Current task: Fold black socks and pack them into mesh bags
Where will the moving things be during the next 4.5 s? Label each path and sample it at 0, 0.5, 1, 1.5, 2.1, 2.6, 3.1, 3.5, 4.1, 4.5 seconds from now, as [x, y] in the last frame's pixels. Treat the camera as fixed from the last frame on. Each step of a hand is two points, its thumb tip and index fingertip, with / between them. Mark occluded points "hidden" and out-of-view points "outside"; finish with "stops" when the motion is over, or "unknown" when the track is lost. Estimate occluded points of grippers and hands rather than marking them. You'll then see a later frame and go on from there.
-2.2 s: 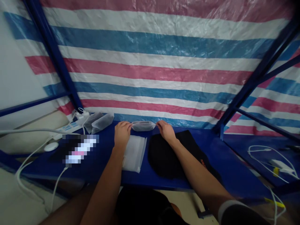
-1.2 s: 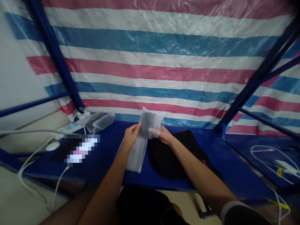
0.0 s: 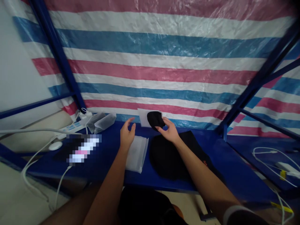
translucent mesh bag: [144, 117] [147, 126] [145, 126] [144, 127] [147, 127] [128, 127] [139, 150] stops
black sock: [156, 120] [149, 133] [149, 135] [149, 136] [150, 136] [163, 124] [158, 124] [171, 124] [177, 142] [181, 142]
left hand: [136, 123]/[134, 118] [144, 129]/[146, 127] [141, 131]/[147, 129] [143, 131]/[145, 129] [143, 130]/[147, 130] [121, 113]/[122, 113] [153, 118]/[156, 119] [161, 117]/[164, 117] [160, 134]/[161, 127] [169, 134]/[167, 130]
right hand: [157, 128]/[156, 122] [155, 138]/[147, 131] [157, 138]/[147, 130] [157, 139]/[146, 132] [158, 137]/[149, 131] [162, 127]/[162, 123] unknown

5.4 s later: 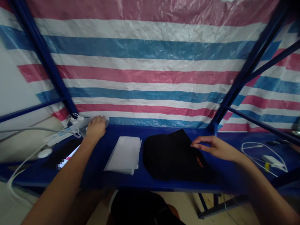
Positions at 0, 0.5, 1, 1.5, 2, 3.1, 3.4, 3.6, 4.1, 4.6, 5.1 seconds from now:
translucent mesh bag: [102, 122] [132, 127] [126, 127] [135, 130] [136, 130] [141, 124] [140, 123] [131, 123] [131, 124] [114, 120] [127, 121]
black sock: [120, 128] [132, 128] [134, 129] [135, 131] [136, 130] [140, 124] [142, 124] [143, 126] [143, 127] [145, 126] [141, 127]
left hand: [109, 125]/[109, 121] [124, 129]/[127, 128] [139, 130]/[142, 130] [125, 128]/[127, 128] [124, 129]/[126, 128] [133, 128]/[133, 128] [130, 126]/[130, 126] [120, 124]/[121, 124] [122, 124]/[120, 122] [106, 125]/[107, 126] [125, 125]/[124, 119]
right hand: [196, 147]/[192, 147] [147, 132]/[143, 123] [142, 131]/[141, 131] [149, 128]/[148, 129] [152, 127]/[151, 128] [139, 131]/[138, 127] [141, 131]/[141, 127] [144, 131]/[144, 127] [145, 133]/[144, 128] [149, 130]/[148, 129] [144, 134]/[142, 128]

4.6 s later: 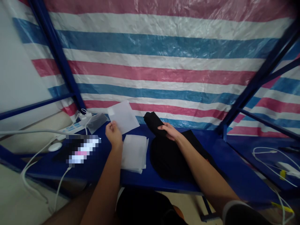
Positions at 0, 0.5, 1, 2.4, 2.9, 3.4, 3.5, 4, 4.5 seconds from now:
translucent mesh bag: [123, 117] [137, 118] [140, 121] [140, 127] [136, 121] [127, 139] [130, 145] [140, 151] [140, 151]
black sock: [155, 124] [151, 125] [149, 128] [145, 135] [148, 130] [169, 124] [168, 126] [164, 126] [183, 131]
left hand: [115, 121]/[115, 122] [134, 122]/[132, 116] [136, 124]/[133, 116] [139, 126]/[140, 127] [129, 122]/[132, 120] [135, 111]/[135, 111] [142, 122]/[143, 122] [166, 130]/[164, 125] [165, 128]/[167, 128]
right hand: [158, 129]/[156, 127] [153, 132]/[151, 126] [154, 132]/[150, 124] [155, 137]/[146, 130] [157, 133]/[149, 124] [171, 129]/[169, 125] [171, 129]/[169, 125] [171, 127]/[164, 123] [198, 122]/[186, 129]

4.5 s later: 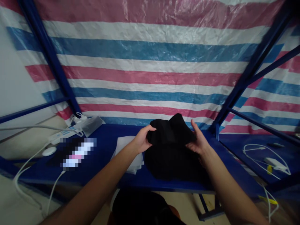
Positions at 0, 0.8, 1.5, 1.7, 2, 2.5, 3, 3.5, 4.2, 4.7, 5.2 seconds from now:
black sock: [171, 131] [184, 141] [163, 156] stops
translucent mesh bag: [92, 125] [92, 125] [92, 125] [95, 122] [99, 122] [103, 121] [138, 125] [125, 126] [136, 127] [134, 128] [135, 121]
black sock: [92, 126] [92, 126] [92, 126] [100, 126] [111, 126] [126, 125] [138, 125] [138, 127] [138, 128] [140, 127] [138, 122]
left hand: [156, 129]/[158, 129] [164, 143]/[170, 140] [112, 127]/[110, 121] [102, 129]/[98, 124] [103, 127]/[97, 123] [102, 124]/[104, 123] [132, 127]/[136, 127] [142, 130]/[144, 127] [125, 128]/[127, 128] [129, 129]/[132, 127] [131, 126]/[134, 128]
right hand: [188, 123]/[178, 130] [205, 134]/[206, 135] [206, 145]/[202, 144] [189, 140]/[184, 140] [175, 137]/[168, 139] [168, 132]/[161, 134] [145, 128]/[142, 123] [144, 129]/[142, 128] [153, 126]/[150, 125] [145, 129]/[143, 124] [142, 128]/[141, 125]

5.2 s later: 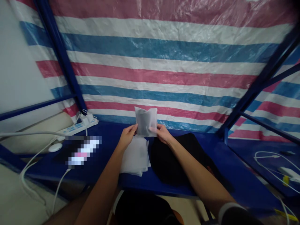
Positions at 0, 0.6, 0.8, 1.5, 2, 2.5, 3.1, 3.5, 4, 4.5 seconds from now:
translucent mesh bag: [146, 121] [144, 124] [139, 124] [138, 122] [133, 119] [136, 124] [137, 126] [137, 128] [132, 128] [129, 130]
black sock: [146, 122] [147, 125] [150, 125] [151, 124] [146, 126] [148, 128] [147, 130] [141, 136] [144, 132] [171, 126]
left hand: [138, 126]/[140, 128] [134, 125]/[135, 130] [127, 123]/[129, 127] [132, 123]/[132, 122] [133, 124]/[125, 114] [134, 125]/[133, 126] [133, 124]/[134, 124] [138, 129]/[139, 127] [131, 124]/[132, 124] [123, 105]/[125, 107]
right hand: [149, 129]/[148, 125] [150, 128]/[148, 127] [153, 127]/[152, 126] [156, 126]/[153, 126] [151, 133]/[147, 124] [153, 133]/[149, 125] [153, 135]/[147, 126] [148, 140]/[139, 130] [151, 136]/[143, 127] [173, 130]/[170, 125]

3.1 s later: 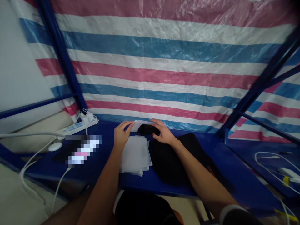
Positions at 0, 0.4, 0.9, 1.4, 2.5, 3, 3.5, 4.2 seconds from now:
translucent mesh bag: [138, 125] [138, 128] [133, 127] [130, 129] [135, 151] stops
black sock: [148, 130] [142, 136] [145, 132] [172, 126] [183, 137] [183, 147] [200, 157] [186, 150]
pile of black socks: [174, 166] [174, 166] [174, 166] [174, 166] [174, 166] [174, 166] [174, 166] [182, 153]
left hand: [133, 124]/[135, 123] [138, 129]/[140, 127] [132, 123]/[133, 123] [124, 104]/[126, 107] [169, 124]/[173, 124] [167, 134]/[165, 130] [180, 159]/[184, 156] [167, 165]/[174, 164]
right hand: [154, 135]/[148, 126] [149, 140]/[140, 130] [152, 136]/[144, 127] [174, 129]/[171, 125] [202, 133]/[195, 132] [200, 138]/[198, 136] [230, 163]/[223, 152] [220, 181]/[216, 176]

